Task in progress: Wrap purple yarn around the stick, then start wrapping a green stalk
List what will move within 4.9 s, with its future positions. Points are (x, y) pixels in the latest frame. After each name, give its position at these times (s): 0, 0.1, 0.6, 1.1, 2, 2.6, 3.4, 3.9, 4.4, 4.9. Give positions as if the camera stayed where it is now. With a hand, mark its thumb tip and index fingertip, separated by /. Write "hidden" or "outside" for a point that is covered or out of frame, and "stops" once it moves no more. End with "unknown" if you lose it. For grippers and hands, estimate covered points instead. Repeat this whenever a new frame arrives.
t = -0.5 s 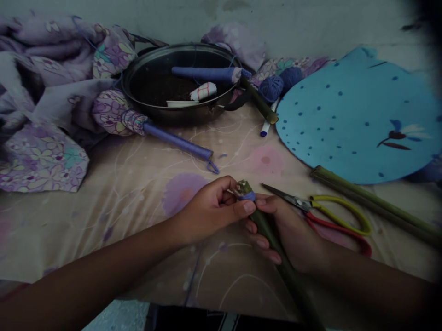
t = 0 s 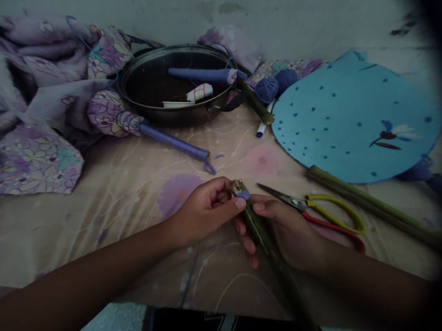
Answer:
green stalk: (272, 255) (272, 256) (282, 256) (285, 258) (277, 245) (279, 249) (284, 250) (282, 254) (278, 261) (276, 262)
purple yarn strand: (242, 195) (241, 194) (239, 199) (245, 197) (247, 191) (242, 190) (245, 192) (243, 191) (242, 186) (238, 179)
left hand: (251, 202)/(242, 202) (249, 202)/(236, 202) (255, 209)/(241, 206) (252, 205)/(244, 205) (251, 197)/(245, 198) (249, 194)/(247, 196) (252, 199)/(243, 199) (249, 199)/(242, 200) (250, 192)/(241, 196) (247, 186)/(239, 188)
right hand: (249, 207)/(242, 216) (248, 208)/(244, 217) (249, 208)/(244, 222) (250, 201)/(246, 223) (251, 193)/(246, 209) (246, 194)/(244, 214) (254, 199)/(248, 209) (247, 197)/(245, 213) (246, 192)/(243, 203) (244, 187)/(239, 198)

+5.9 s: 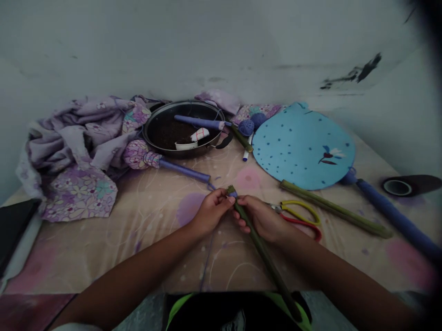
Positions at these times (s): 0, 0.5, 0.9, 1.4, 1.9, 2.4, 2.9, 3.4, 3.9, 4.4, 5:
green stalk: (262, 250) (261, 245) (259, 248) (264, 249) (262, 246) (258, 228) (258, 219) stops
purple yarn strand: (233, 195) (234, 197) (235, 198) (237, 201) (234, 198) (232, 175) (236, 169) (243, 167) (238, 167) (237, 169) (235, 171)
left hand: (238, 198)/(232, 200) (237, 200)/(233, 203) (238, 203)/(238, 204) (240, 206)/(239, 204) (238, 202)/(237, 200) (235, 176)/(234, 182) (241, 171)/(235, 176) (246, 170)/(240, 174) (244, 170)/(234, 174) stops
right hand: (238, 201)/(235, 207) (236, 203)/(235, 206) (239, 204)/(235, 214) (241, 203)/(238, 216) (238, 209)/(237, 212) (232, 184)/(231, 187) (235, 169)/(234, 181) (242, 164)/(237, 178) (240, 174)/(237, 177) (241, 176)/(237, 181) (240, 177)/(236, 181)

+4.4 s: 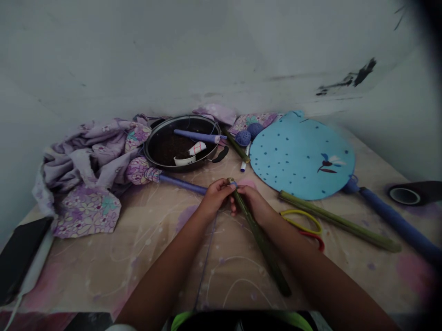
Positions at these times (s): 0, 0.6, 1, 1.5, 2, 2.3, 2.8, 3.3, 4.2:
green stalk: (257, 234) (256, 232) (259, 236) (253, 233) (250, 228) (248, 226) (245, 220) (247, 222) (253, 230)
left hand: (238, 186)/(233, 189) (237, 185)/(231, 188) (236, 188)/(232, 190) (235, 187)/(234, 189) (231, 184)/(231, 184) (229, 187)/(233, 183) (231, 186)/(231, 184) (237, 190)/(236, 194) (238, 189)/(233, 193)

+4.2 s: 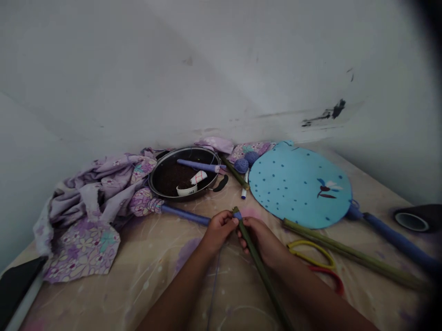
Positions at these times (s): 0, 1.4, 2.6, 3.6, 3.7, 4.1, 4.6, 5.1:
green stalk: (261, 268) (269, 284) (272, 284) (268, 283) (267, 283) (270, 287) (263, 272) (271, 280)
left hand: (241, 219)/(236, 224) (242, 221)/(238, 225) (242, 221)/(242, 223) (244, 223)/(245, 221) (244, 223)/(245, 221) (244, 224)/(245, 221) (239, 218)/(239, 220) (244, 224)/(243, 225)

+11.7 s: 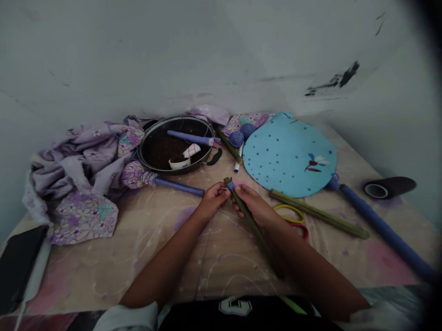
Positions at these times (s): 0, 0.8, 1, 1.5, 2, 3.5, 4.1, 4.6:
green stalk: (253, 226) (254, 224) (252, 223) (251, 222) (251, 223) (249, 203) (250, 216) (252, 219)
purple yarn strand: (231, 186) (227, 185) (227, 184) (225, 185) (225, 185) (221, 182) stops
left hand: (232, 191)/(231, 189) (230, 190)/(229, 189) (229, 189)/(230, 189) (229, 189)/(229, 189) (228, 189)/(230, 187) (223, 185)/(223, 187) stops
right hand: (234, 187)/(234, 193) (229, 194)/(233, 196) (232, 190)/(231, 198) (231, 191)/(232, 197) (231, 190)/(232, 197) (242, 208)/(241, 197) (266, 240)/(263, 232) (269, 256)/(269, 237)

